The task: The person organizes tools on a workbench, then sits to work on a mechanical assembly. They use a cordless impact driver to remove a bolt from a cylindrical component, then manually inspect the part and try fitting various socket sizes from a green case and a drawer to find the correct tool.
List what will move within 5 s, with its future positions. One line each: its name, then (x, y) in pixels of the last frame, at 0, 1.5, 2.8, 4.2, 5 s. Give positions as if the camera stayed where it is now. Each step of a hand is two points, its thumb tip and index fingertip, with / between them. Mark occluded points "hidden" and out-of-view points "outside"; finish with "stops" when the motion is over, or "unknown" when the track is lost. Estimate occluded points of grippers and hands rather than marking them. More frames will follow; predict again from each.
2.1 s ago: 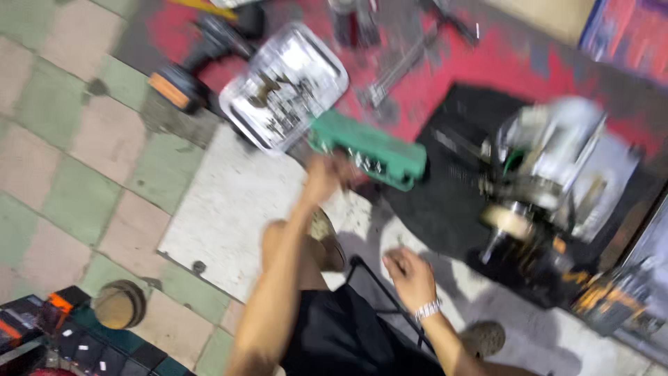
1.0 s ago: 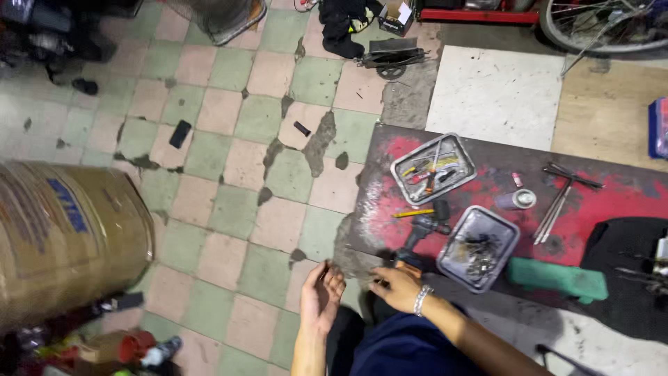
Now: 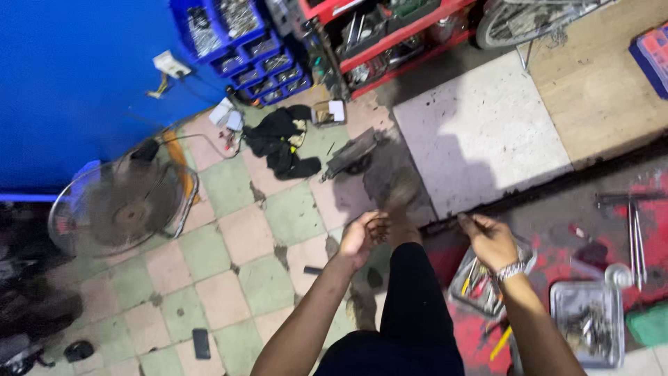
grey plastic socket bin with blue bottom: hidden (429, 84) (454, 107) stops
black chain breaker tool: hidden (421, 95) (438, 121) (480, 123) (473, 124)
left hand: (372, 213)/(385, 217) (413, 108)/(418, 113) (439, 111)/(437, 101) (435, 111)/(438, 109) (444, 114)/(450, 110)
right hand: (460, 219)/(455, 227) (439, 104)/(446, 96) (440, 129)/(440, 132) (468, 128)/(484, 123) (452, 118)/(453, 113)

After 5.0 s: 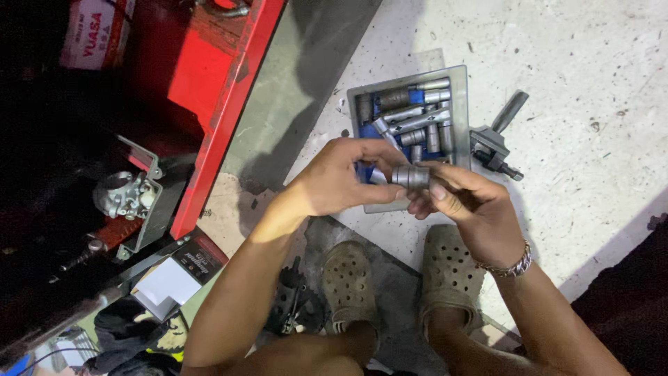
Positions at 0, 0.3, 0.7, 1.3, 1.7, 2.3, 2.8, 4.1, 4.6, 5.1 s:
large short silver socket: (411, 178) (403, 183) (407, 202) (495, 199) (477, 197) (463, 179) (461, 185) (489, 170) (487, 171) (466, 180)
short grooved chrome socket: (412, 138) (412, 138) (412, 138) (412, 138) (420, 153) (433, 177) (422, 188) (383, 153) (380, 147) (384, 156)
left hand: (397, 201)/(406, 170) (385, 204)/(395, 177) (382, 197)/(387, 182) (349, 156)/(338, 174) (410, 143)/(425, 126) (420, 190)/(427, 158) (406, 194)/(421, 168) (383, 165)/(382, 138) (379, 157)/(381, 133) (393, 168)/(385, 142)
right hand: (430, 195)/(419, 170) (426, 199)/(416, 176) (421, 212)/(419, 203) (510, 186)/(479, 191) (503, 186)/(472, 190) (476, 191)/(450, 174) (471, 199)/(449, 184) (505, 176)/(479, 172) (503, 176)/(477, 174) (466, 199)/(465, 174)

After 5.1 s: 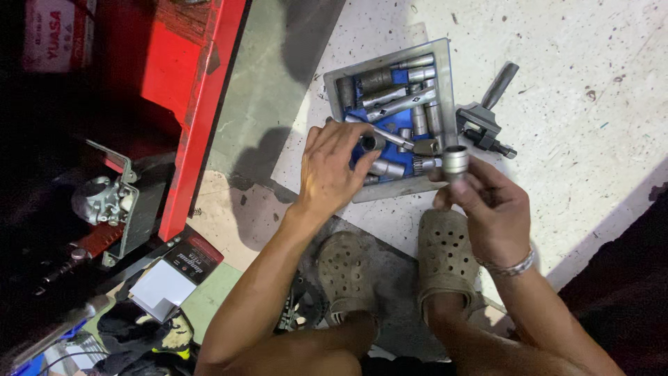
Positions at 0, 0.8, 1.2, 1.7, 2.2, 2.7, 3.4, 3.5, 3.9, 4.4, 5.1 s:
large short silver socket: (455, 163) (435, 176) (436, 176) (444, 171) (463, 171) (471, 169) (472, 166) (472, 166) (471, 163) (633, 303) hidden
short grooved chrome socket: (368, 143) (374, 149) (373, 149) (373, 152) (383, 170) hidden hidden hidden (359, 168) (359, 168) hidden
left hand: (378, 154)/(368, 128) (379, 160)/(372, 134) (379, 161)/(370, 134) (380, 163)/(373, 136) (395, 180)/(385, 146) (377, 178)/(388, 158) (420, 168)/(423, 143) (414, 175)/(418, 151) (413, 189)/(421, 167) (434, 362)/(431, 352) unknown
right hand: (455, 183)/(454, 156) (436, 197)/(443, 166) (433, 199)/(444, 164) (446, 185)/(449, 163) (490, 164)/(457, 179) (502, 160)/(464, 177) (500, 157)/(462, 173) (500, 158)/(463, 175) (500, 153)/(471, 176) outside/(620, 312) unknown

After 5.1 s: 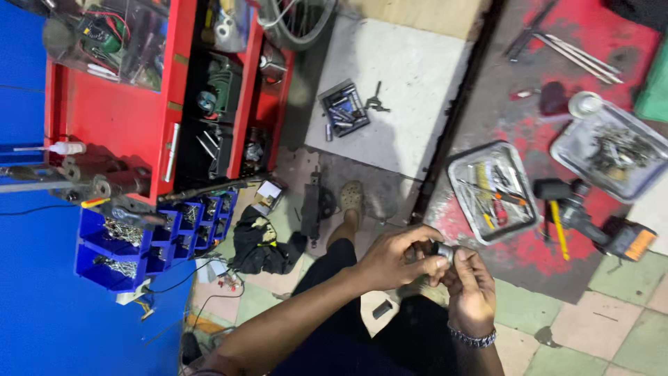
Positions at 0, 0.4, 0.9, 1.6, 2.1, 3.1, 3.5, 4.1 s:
large short silver socket: (444, 253) outside outside outside outside outside outside outside
left hand: (441, 264)/(440, 242) outside outside outside outside outside outside outside
right hand: (462, 254)/(450, 252) outside outside outside outside outside outside outside

